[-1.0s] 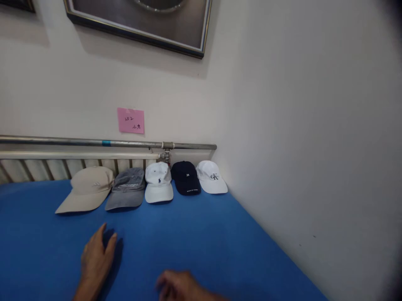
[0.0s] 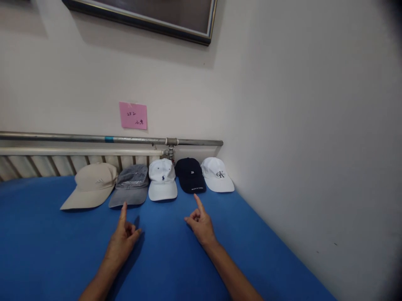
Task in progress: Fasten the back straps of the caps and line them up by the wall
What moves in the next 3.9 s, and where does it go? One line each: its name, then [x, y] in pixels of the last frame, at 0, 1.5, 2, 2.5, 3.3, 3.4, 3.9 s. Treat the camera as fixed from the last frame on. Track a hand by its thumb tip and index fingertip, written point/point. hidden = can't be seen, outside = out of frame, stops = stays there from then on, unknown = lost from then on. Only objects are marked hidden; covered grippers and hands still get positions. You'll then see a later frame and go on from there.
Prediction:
white CK logo cap: [217, 175] [220, 167] [170, 286] [150, 261] [156, 260] [157, 259] [159, 257]
right hand: [187, 217]/[194, 194] [228, 182]/[224, 181] [198, 211]/[189, 215] [195, 207]/[193, 207] [162, 256]/[160, 262] [161, 256]/[158, 262] [159, 257]/[156, 266]

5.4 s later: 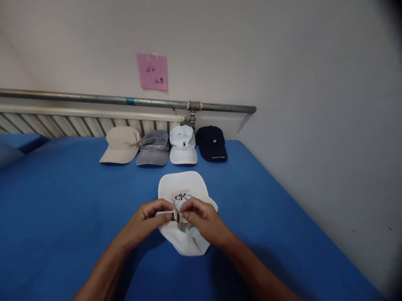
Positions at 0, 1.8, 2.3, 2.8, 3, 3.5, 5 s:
white CK logo cap: [185, 207] outside hidden hidden hidden hidden outside
dark navy cap: [212, 144] [212, 144] [212, 144] [212, 144] [212, 144] [212, 144] [178, 212]
left hand: [174, 214]/[176, 214] outside unknown

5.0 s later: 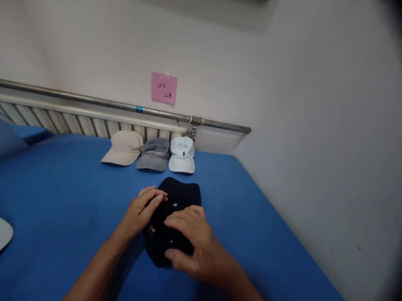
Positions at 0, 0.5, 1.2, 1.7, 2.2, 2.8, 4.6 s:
dark navy cap: [173, 216] [182, 222] [182, 219] [181, 219] [179, 218] [181, 216] [176, 189]
left hand: [161, 195]/[166, 196] [173, 229]/[180, 226] [184, 226]/[190, 229] [179, 221]/[184, 222] [173, 229]/[183, 225] [178, 233]/[189, 218] [104, 201]/[114, 192]
right hand: [176, 243]/[170, 225] [205, 218]/[200, 219] [190, 228]/[186, 228] [200, 225]/[190, 216] [195, 226]/[193, 226] [184, 229]/[175, 225] unknown

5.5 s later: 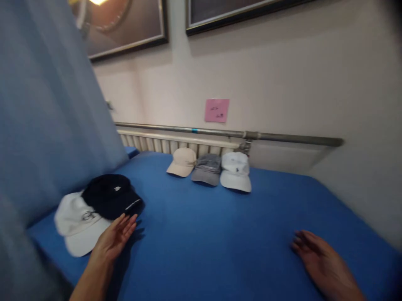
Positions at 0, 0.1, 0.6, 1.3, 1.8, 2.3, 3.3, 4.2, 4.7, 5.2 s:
white cap with polo pony logo: [236, 171] [236, 171] [236, 171] [241, 170] [232, 231] [223, 236] [231, 229] [230, 230] [229, 232] [232, 235]
left hand: [129, 217]/[130, 215] [146, 217]/[148, 214] [219, 202]/[216, 197] [207, 194]/[209, 192] [226, 223]/[227, 211] [216, 207]/[220, 206] [234, 246]/[240, 244] [231, 246]/[242, 243] [238, 242]/[242, 241] [225, 224]/[228, 223]
right hand: [304, 235]/[309, 232] [301, 233]/[305, 232] [253, 195]/[255, 195] [258, 192]/[261, 190] [263, 200]/[262, 197] [242, 269]/[239, 248] [243, 244]/[239, 242] [256, 245]/[247, 236] [248, 244]/[244, 240] [275, 232]/[276, 232]

